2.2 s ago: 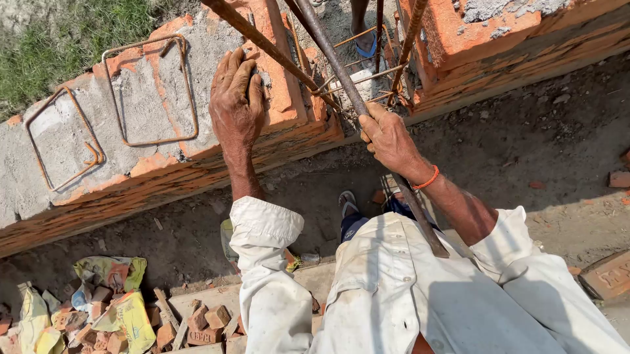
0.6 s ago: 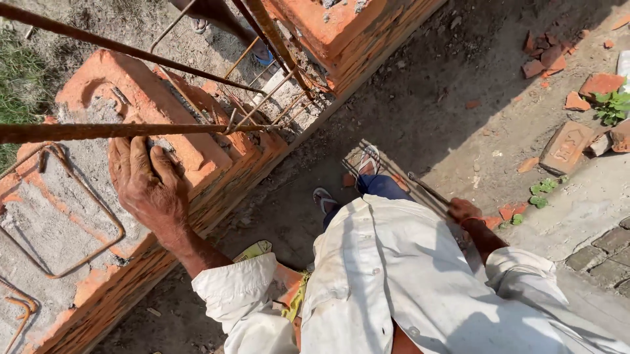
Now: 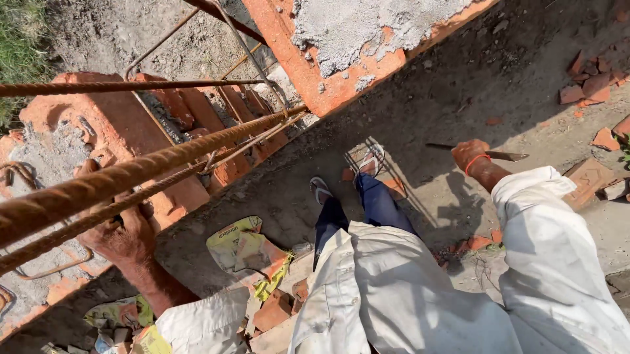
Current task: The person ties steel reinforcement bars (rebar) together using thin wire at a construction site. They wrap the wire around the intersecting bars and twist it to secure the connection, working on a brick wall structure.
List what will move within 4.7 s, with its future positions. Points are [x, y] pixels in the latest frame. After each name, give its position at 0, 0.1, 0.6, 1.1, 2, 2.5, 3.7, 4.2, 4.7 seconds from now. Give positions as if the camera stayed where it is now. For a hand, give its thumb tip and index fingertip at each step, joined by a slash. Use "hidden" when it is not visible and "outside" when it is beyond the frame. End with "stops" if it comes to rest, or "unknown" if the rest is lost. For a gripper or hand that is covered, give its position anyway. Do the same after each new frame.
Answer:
long dark steel rod: [476, 151] [475, 145] hidden hidden [383, 115] stops
left hand: [123, 188]/[107, 174] [129, 200]/[112, 181] [108, 192]/[104, 181] [114, 201]/[109, 190] [115, 229]/[95, 218] outside [322, 260]/[322, 250] [339, 237]/[337, 227] [321, 241]/[322, 230]
right hand: [467, 160]/[469, 155] [467, 155]/[466, 151] [419, 114]/[420, 115] [400, 102]/[397, 86] [349, 163]/[355, 156] [352, 205]/[356, 201] unknown

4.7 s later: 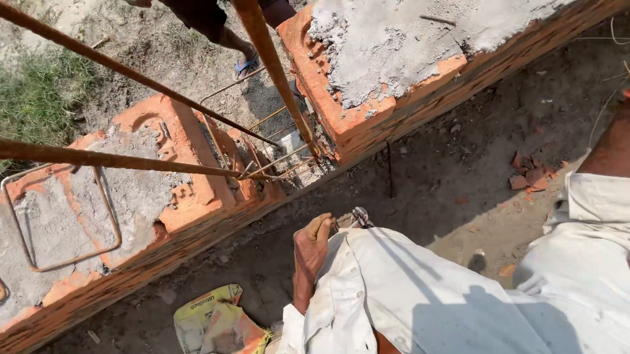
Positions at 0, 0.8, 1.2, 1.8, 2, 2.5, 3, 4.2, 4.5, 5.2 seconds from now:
bundle of thin binding wires: hidden [380, 161] [356, 189] [347, 191] [358, 218] [482, 99] outside hidden hidden hidden
single strand of binding wire: hidden hidden [398, 200] [410, 196] [478, 195] [542, 189] [493, 198] [369, 157] [315, 209] [260, 234]
left hand: [327, 221]/[329, 214] [354, 197]/[364, 181] [338, 220]/[341, 227] [331, 213]/[345, 220] [345, 232]/[341, 237] [473, 155]/[492, 121] outside [348, 196]/[357, 186] [303, 235]/[320, 226] [249, 238]/[253, 227]

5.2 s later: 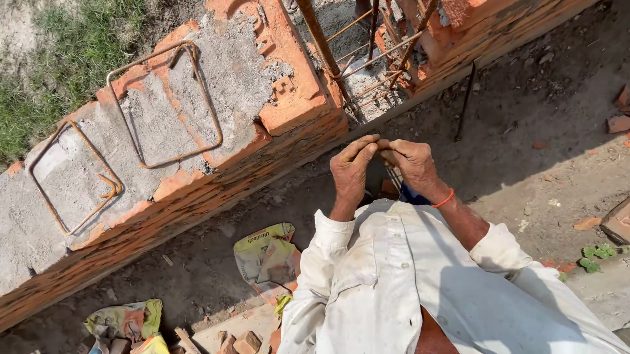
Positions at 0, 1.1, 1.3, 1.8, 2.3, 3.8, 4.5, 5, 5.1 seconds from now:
single strand of binding wire: [380, 144] [325, 182] [319, 186] [328, 175] [366, 154] [417, 114] [407, 121] [420, 124] [409, 126]
left hand: [373, 145]/[376, 134] [311, 176]/[317, 164] [306, 180]/[304, 166] [293, 161]/[293, 151] [314, 166]/[309, 156] [409, 126]/[407, 118] [407, 133]/[407, 124] [405, 143]/[405, 135] [401, 144]/[397, 135]
right hand: [386, 151]/[382, 150] [334, 185]/[329, 183] [327, 188]/[323, 185] [356, 183]/[352, 182] [397, 152]/[394, 147] [434, 113]/[427, 110] [413, 122]/[406, 113] [423, 119]/[417, 123] [428, 121]/[422, 126]

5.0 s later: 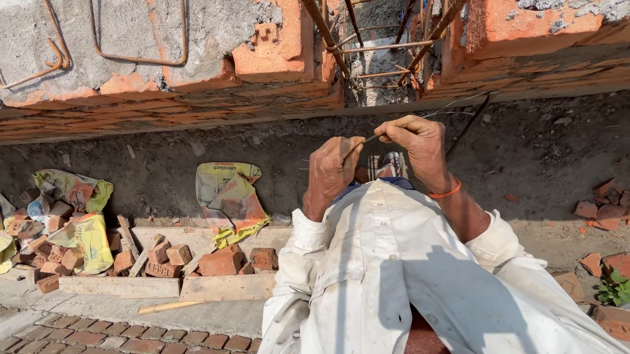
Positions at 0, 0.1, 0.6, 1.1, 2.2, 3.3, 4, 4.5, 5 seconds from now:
single strand of binding wire: [384, 133] [374, 130] [376, 142] [381, 134] [378, 142] [420, 40] [425, 32] [424, 44] [422, 32]
left hand: [360, 146]/[362, 138] [358, 145]/[356, 135] [361, 153]/[365, 138] [374, 145]/[375, 129] [360, 111]/[368, 118] [395, 35]/[404, 16] [420, 25]/[423, 11] [411, 25]/[406, 21] [420, 23]/[406, 35]
right hand: [390, 129]/[383, 130] [394, 132]/[388, 135] [387, 143]/[390, 137] [386, 136]/[389, 131] [380, 145]/[372, 150] [439, 74]/[443, 60] [432, 45]/[432, 32] [429, 58]/[433, 45] [428, 39]/[424, 36]

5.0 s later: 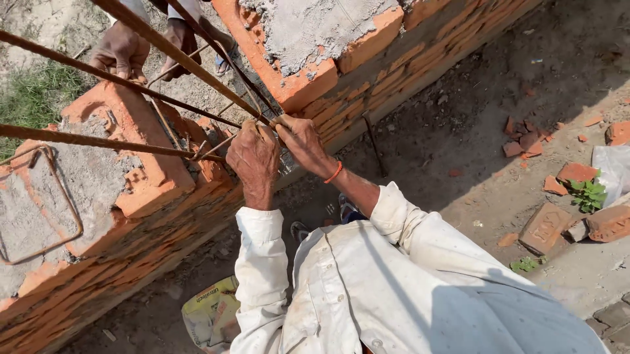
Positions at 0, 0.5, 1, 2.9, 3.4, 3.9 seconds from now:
single strand of binding wire: [270, 125] [274, 125] [281, 130] [277, 139] stops
small metal tying hook: hidden hidden hidden hidden [300, 125] [264, 145]
left hand: [261, 123]/[258, 133] [267, 125]/[267, 129] [269, 133]/[287, 128] [266, 133]/[278, 133] stops
right hand: [278, 126]/[277, 124] [287, 137]/[283, 128] [292, 139]/[293, 139] unknown

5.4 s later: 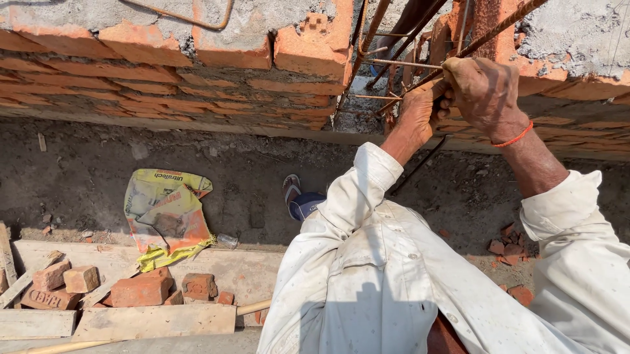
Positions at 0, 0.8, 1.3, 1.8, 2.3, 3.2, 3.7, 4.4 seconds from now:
small metal tying hook: hidden [487, 68] [490, 72] [482, 75] [474, 82] [462, 93] [460, 105] [465, 99]
left hand: [446, 81]/[452, 81] [457, 87]/[460, 91] [457, 87]/[459, 88] [456, 87]/[451, 75] [461, 79]/[459, 90] [467, 72]/[467, 92] [465, 81]/[467, 103] [438, 84]/[445, 91]
right hand: [454, 69]/[450, 61] [488, 73]/[496, 63] [473, 89]/[520, 55] [470, 89]/[515, 54] [465, 102]/[501, 66] [446, 97]/[461, 80] [459, 96]/[448, 92] [480, 92]/[474, 85]

